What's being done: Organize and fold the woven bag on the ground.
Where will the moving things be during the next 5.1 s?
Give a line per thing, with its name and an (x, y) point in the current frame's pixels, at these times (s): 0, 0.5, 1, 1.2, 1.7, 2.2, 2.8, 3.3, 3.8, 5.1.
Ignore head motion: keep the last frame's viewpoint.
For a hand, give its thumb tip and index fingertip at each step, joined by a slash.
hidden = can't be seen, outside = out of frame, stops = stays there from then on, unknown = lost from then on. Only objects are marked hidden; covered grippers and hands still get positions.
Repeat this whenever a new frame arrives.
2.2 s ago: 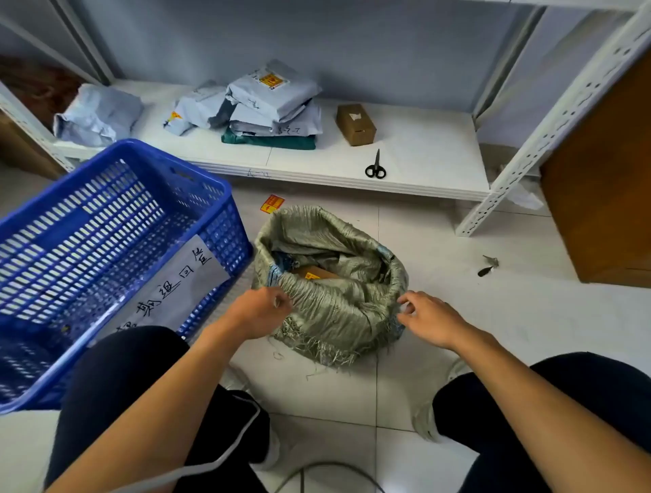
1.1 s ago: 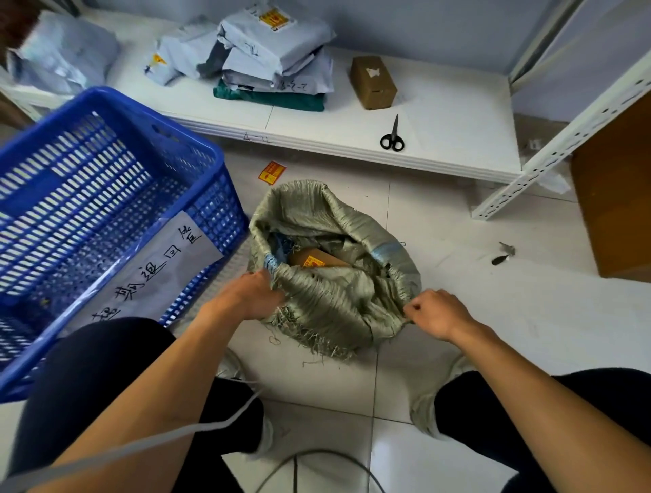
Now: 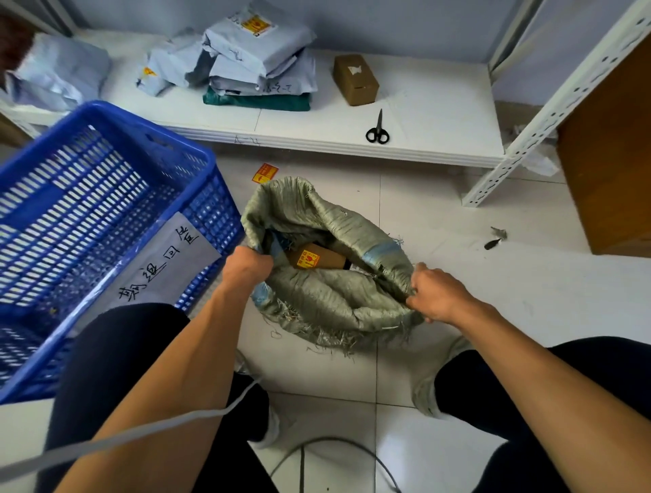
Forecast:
green woven sack: (328, 268) (326, 282) (326, 325) (323, 344) (331, 352) (323, 367) (327, 330) (330, 339) (336, 332) (330, 343)
left hand: (263, 264)/(257, 267) (225, 259)/(231, 259) (226, 331)/(207, 332) (216, 333)/(200, 344) (216, 317)/(222, 323) (225, 341)/(217, 336) (179, 304)/(182, 299) (196, 300)/(210, 283) (184, 282)/(201, 267) (205, 294)/(199, 291)
right hand: (414, 298)/(418, 290) (422, 283)/(435, 285) (448, 310)/(459, 341) (445, 322)/(464, 343) (442, 360)/(442, 366) (430, 386)/(443, 390) (462, 354)/(464, 346) (465, 332)/(462, 341) (495, 318)/(482, 304) (468, 339)/(455, 318)

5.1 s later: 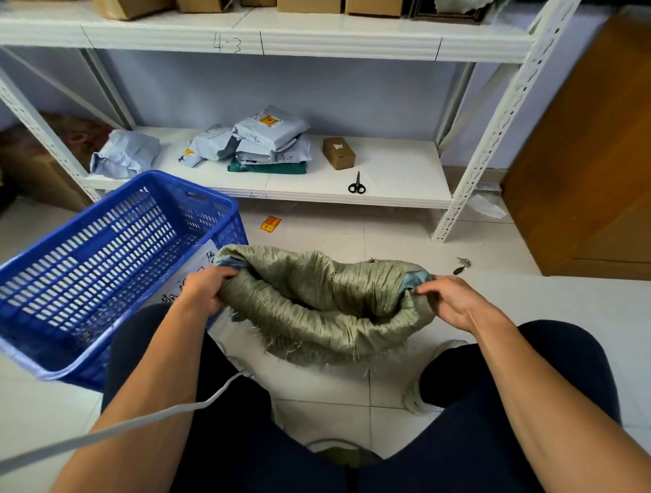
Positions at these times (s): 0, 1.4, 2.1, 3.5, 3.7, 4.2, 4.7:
green woven sack: (323, 305) (324, 292) (319, 291) (322, 284) (322, 282) (312, 297) (326, 284)
left hand: (240, 272)/(234, 274) (229, 266)/(246, 264) (226, 239)/(241, 240) (199, 238)/(204, 242) (216, 221)/(229, 222) (201, 214)/(207, 214) (201, 221)/(192, 232)
right hand: (417, 297)/(410, 288) (426, 278)/(427, 274) (419, 276)/(415, 286) (442, 253)/(438, 261) (429, 264)/(423, 264) (409, 316)/(413, 317) (461, 279)/(452, 272)

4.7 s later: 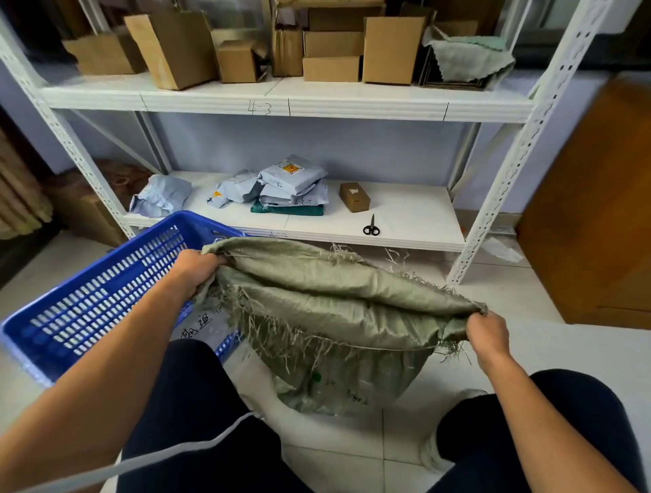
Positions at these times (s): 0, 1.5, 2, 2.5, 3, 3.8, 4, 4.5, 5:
green woven sack: (341, 325) (346, 356) (334, 355) (335, 333) (330, 328) (334, 317) (340, 317) (344, 316) (339, 305)
left hand: (228, 261)/(218, 271) (259, 306)/(257, 314) (214, 302)/(217, 301) (204, 291)/(206, 295) (200, 247)/(175, 262) (156, 257)/(150, 263) (166, 244)/(160, 248) (174, 226)/(182, 230) (202, 239)/(187, 205)
right hand: (474, 325)/(465, 318) (437, 308)/(428, 318) (467, 350)/(469, 353) (485, 313)/(505, 285) (495, 290)/(491, 291) (516, 254)/(494, 236) (520, 241)/(509, 243) (514, 243)/(499, 242) (492, 230)/(473, 232)

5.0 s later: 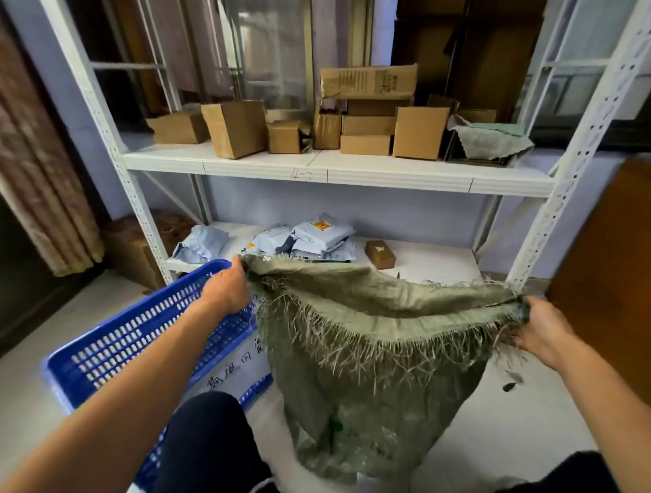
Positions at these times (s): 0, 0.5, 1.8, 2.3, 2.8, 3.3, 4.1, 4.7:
green woven sack: (371, 366) (362, 318) (371, 347) (362, 360) (360, 361) (357, 361) (360, 365) (361, 371)
left hand: (247, 292)/(237, 259) (224, 237)/(226, 221) (266, 299)/(243, 260) (261, 274)/(232, 292) (236, 265)/(233, 276) (223, 267)/(220, 275) (247, 299)/(255, 292) (252, 283)/(248, 301)
right hand: (525, 300)/(504, 301) (523, 247)/(501, 245) (513, 258)/(519, 272) (472, 279)/(503, 302) (500, 286)/(486, 289) (496, 301)/(482, 287) (515, 286)/(508, 285) (497, 280)/(493, 290)

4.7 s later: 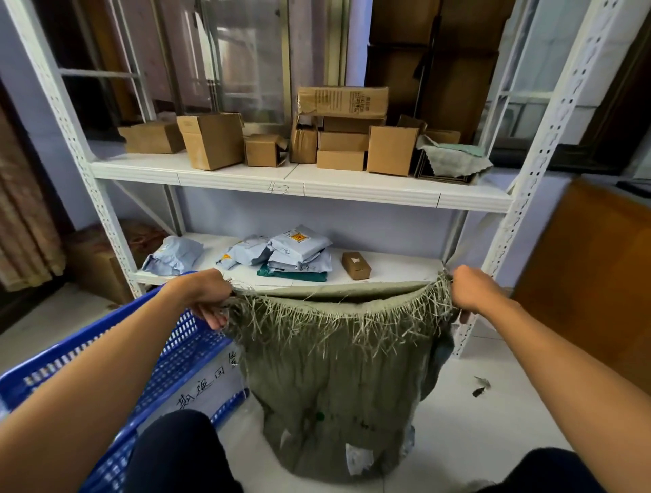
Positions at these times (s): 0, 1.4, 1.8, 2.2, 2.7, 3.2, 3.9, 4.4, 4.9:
green woven sack: (336, 381) (337, 367) (339, 371) (339, 373) (340, 371) (341, 367) (341, 374) (339, 377) (342, 379)
left hand: (227, 296)/(222, 314) (243, 284)/(248, 283) (235, 293)/(244, 285) (257, 282)/(251, 293) (261, 286)/(275, 282) (264, 274)/(283, 276) (278, 307)/(278, 306) (287, 294)/(275, 302) (291, 286)/(305, 298)
right hand: (461, 290)/(458, 299) (439, 292)/(436, 289) (431, 292)/(439, 288) (423, 295)/(433, 303) (423, 297)/(408, 293) (419, 305)/(414, 295) (410, 310)/(416, 303) (406, 306)/(401, 307) (400, 309)/(395, 312)

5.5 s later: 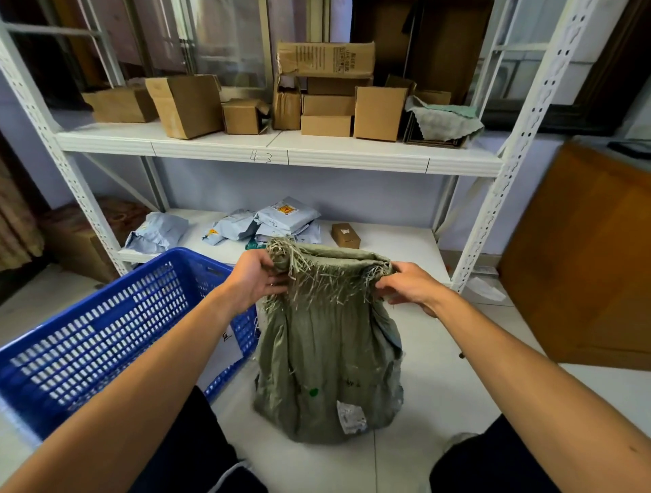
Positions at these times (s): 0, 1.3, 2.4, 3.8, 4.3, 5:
green woven sack: (329, 346) (332, 361) (330, 369) (328, 378) (340, 391) (349, 392)
left hand: (271, 273)/(282, 264) (307, 288)/(308, 296) (317, 291)/(308, 285) (323, 301)/(321, 305) (359, 311)/(356, 318) (351, 388)/(351, 368)
right hand: (377, 287)/(374, 277) (380, 285)/(373, 293) (350, 290)/(364, 293) (334, 331)/(356, 298) (343, 354)/(349, 349) (353, 365)/(351, 367)

